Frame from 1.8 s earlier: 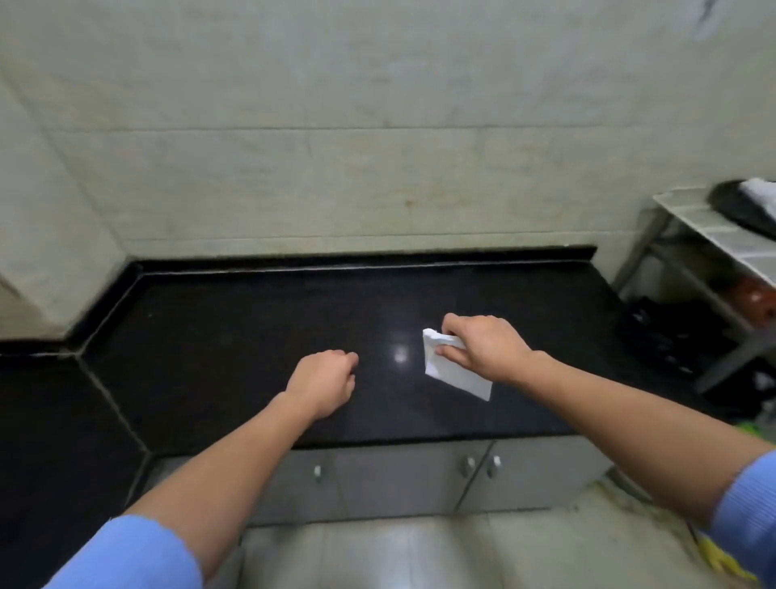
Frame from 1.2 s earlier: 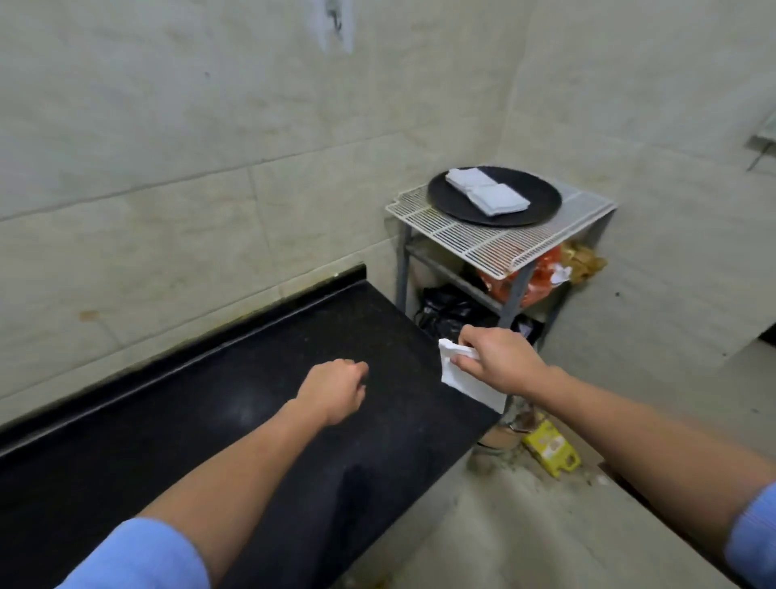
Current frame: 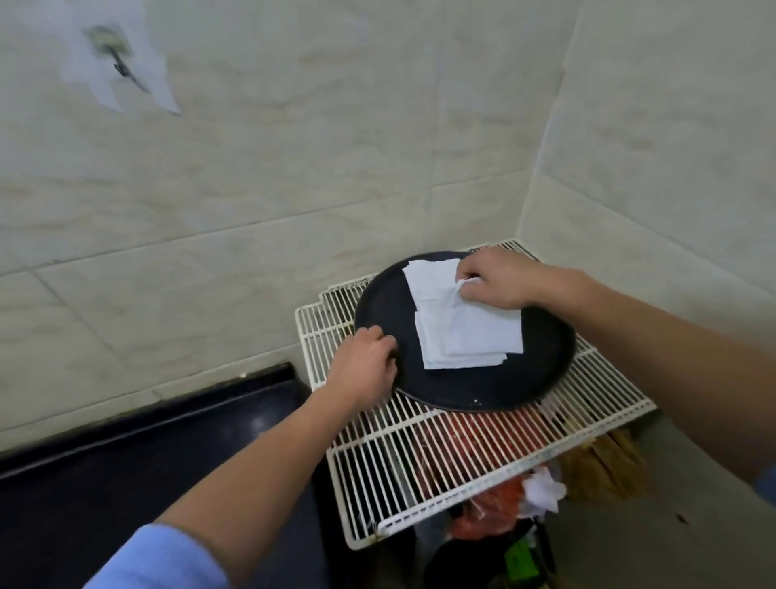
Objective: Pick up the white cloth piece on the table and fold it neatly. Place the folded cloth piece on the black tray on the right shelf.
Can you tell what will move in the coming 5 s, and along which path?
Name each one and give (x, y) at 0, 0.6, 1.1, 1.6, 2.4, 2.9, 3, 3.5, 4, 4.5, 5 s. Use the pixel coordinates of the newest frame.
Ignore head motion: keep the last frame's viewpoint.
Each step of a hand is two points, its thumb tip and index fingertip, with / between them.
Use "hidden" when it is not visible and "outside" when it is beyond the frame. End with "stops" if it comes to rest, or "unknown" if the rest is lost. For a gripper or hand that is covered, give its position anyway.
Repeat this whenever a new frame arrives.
white cloth piece: (484, 322) (476, 314) (461, 330) (451, 335) hidden hidden hidden hidden hidden hidden hidden
left hand: (393, 355)/(393, 348) (389, 359)/(391, 353) (390, 354)/(392, 348) (382, 357)/(385, 352) outside unknown
right hand: (463, 289)/(468, 295) (448, 282)/(459, 287) (441, 305)/(435, 294) (426, 336)/(422, 300) outside unknown

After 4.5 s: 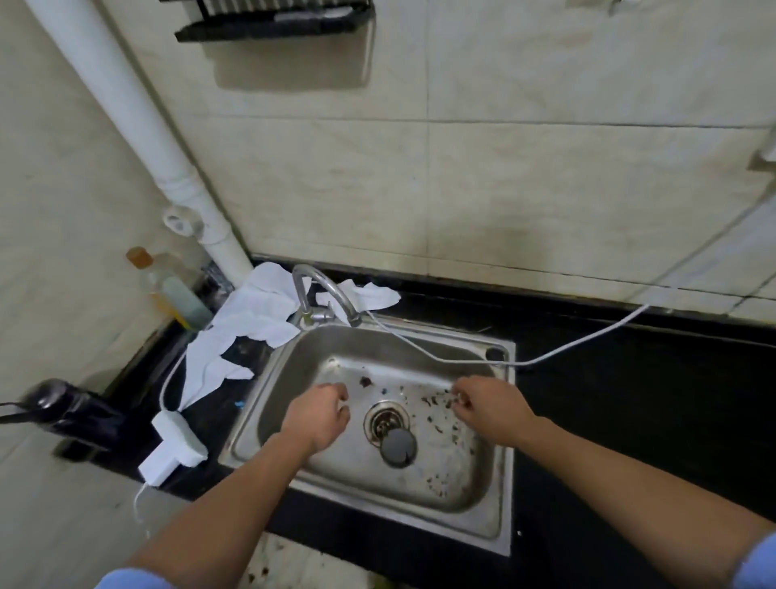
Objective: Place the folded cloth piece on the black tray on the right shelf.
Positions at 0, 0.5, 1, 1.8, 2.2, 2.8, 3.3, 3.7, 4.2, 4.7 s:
white cloth piece: (359, 299) (359, 299) (363, 302) (523, 448) (690, 554) (666, 554) (689, 560) outside (692, 539) (679, 520)
left hand: (348, 404)/(347, 393) (362, 318)/(365, 299) (360, 308)/(359, 303) (497, 444)/(498, 444) (658, 536)/(661, 537) (617, 539)/(621, 507) (640, 570)/(650, 540) (651, 568)/(644, 566) (646, 485)/(615, 478) (643, 527)/(603, 477)
right hand: (452, 400)/(451, 388) (437, 387)/(441, 379) (441, 384)/(447, 379) (613, 520)/(613, 507) outside outside/(745, 584) (755, 581)/(758, 588) outside (761, 557)/(767, 531) outside

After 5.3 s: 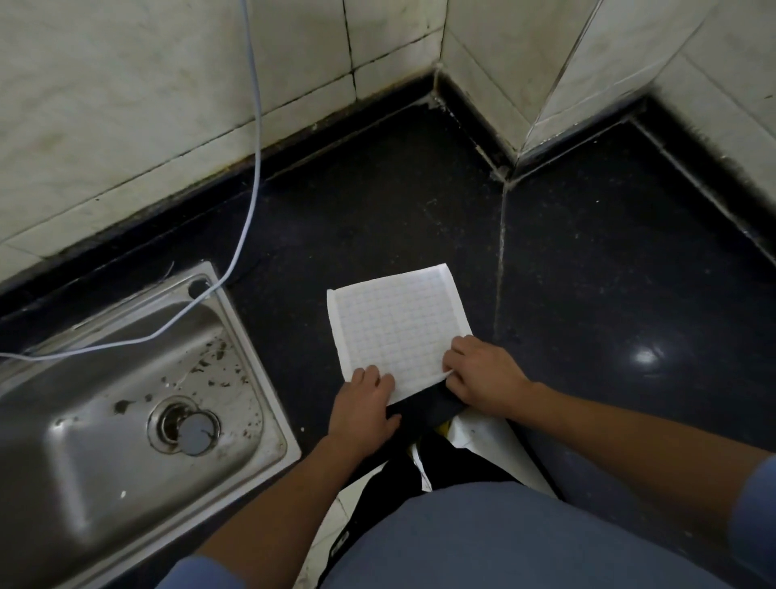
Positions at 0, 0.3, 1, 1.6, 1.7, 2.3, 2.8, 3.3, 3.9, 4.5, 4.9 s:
white cloth piece: (398, 330) (404, 342) (402, 330) (399, 329) (401, 329) (406, 323) (368, 332) (372, 331) (373, 332) (377, 328) (448, 362)
left hand: (400, 410)/(390, 386) (363, 407)/(367, 406) (335, 310)/(340, 309) (352, 356)/(346, 354) (349, 360)/(344, 353) (353, 356)/(348, 317) (306, 380)/(297, 355) (353, 353)/(349, 312) (324, 374)/(314, 343) (296, 379)/(290, 359) (314, 365)/(316, 339)
right hand: (453, 377)/(458, 378) (477, 399)/(475, 394) (455, 291)/(453, 286) (454, 339)/(452, 341) (471, 339)/(469, 340) (450, 306)/(455, 306) (346, 333)/(353, 321) (389, 349)/(384, 305) (372, 326)/(369, 289) (367, 330)/(374, 316) (438, 353)/(463, 343)

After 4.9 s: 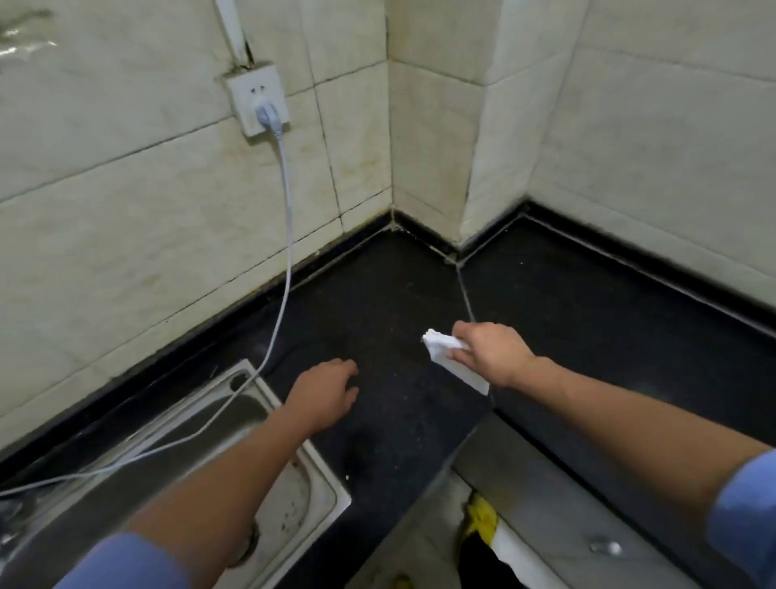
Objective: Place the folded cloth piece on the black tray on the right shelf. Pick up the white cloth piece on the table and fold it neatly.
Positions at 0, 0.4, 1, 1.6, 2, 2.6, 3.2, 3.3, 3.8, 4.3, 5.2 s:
white cloth piece: (453, 359) (665, 465) outside hidden hidden hidden hidden hidden hidden hidden hidden
left hand: (358, 387)/(355, 371) (525, 423)/(525, 404) outside unknown
right hand: (445, 350)/(460, 343) (671, 454)/(689, 451) unknown

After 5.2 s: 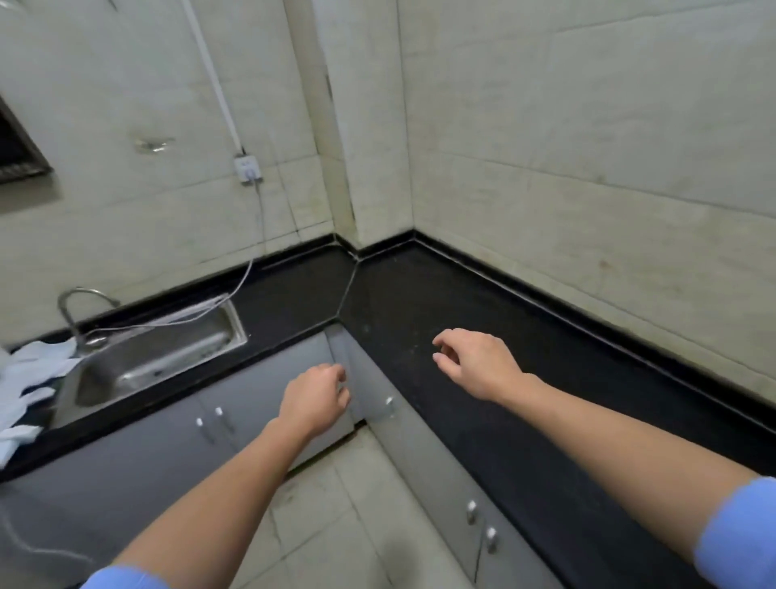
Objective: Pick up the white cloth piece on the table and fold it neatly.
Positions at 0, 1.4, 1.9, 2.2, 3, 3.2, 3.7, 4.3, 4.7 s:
white cloth piece: (17, 404) (17, 404) (17, 404) (17, 404) (52, 357) (106, 332) (233, 284) (284, 298) (283, 302)
left hand: (345, 382)/(344, 374) (109, 347)/(105, 351) (66, 367)/(61, 372) (40, 385)/(34, 387) (50, 359)/(47, 357) (101, 334)/(99, 333) (230, 281)/(229, 278) (274, 307)/(281, 305) (274, 309)/(272, 311)
right hand: (435, 352)/(435, 343) (157, 311)/(155, 311) (119, 326)/(113, 328) (111, 341)/(108, 342) (135, 338)/(136, 339) (180, 324)/(181, 323) (279, 289)/(281, 288) (312, 292)/(316, 291) (295, 297)/(292, 291)

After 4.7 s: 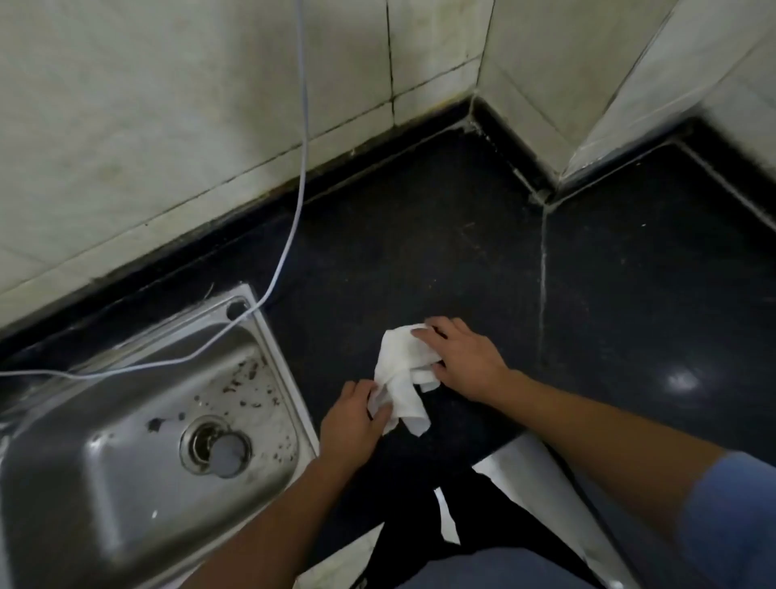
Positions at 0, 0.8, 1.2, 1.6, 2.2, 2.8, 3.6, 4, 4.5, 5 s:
white cloth piece: (404, 373) (412, 353) (410, 368) (410, 361) (417, 374) (414, 350) (412, 349) (414, 349) (396, 353) (376, 360)
left hand: (388, 401)/(378, 390) (359, 346)/(350, 349) (365, 400)/(348, 381) (403, 434)/(400, 418) (386, 453)/(392, 451) (338, 337)/(349, 334) (371, 387)/(367, 390) (368, 384)/(367, 348) (338, 394)/(330, 376) (320, 409)/(315, 398)
right hand: (434, 361)/(418, 331) (438, 302)/(445, 292) (473, 306)/(473, 280) (470, 429)/(463, 411) (498, 427)/(484, 423) (460, 309)/(459, 304) (480, 363)/(480, 367) (468, 338)/(481, 322) (424, 330)/(434, 328) (353, 363)/(358, 360)

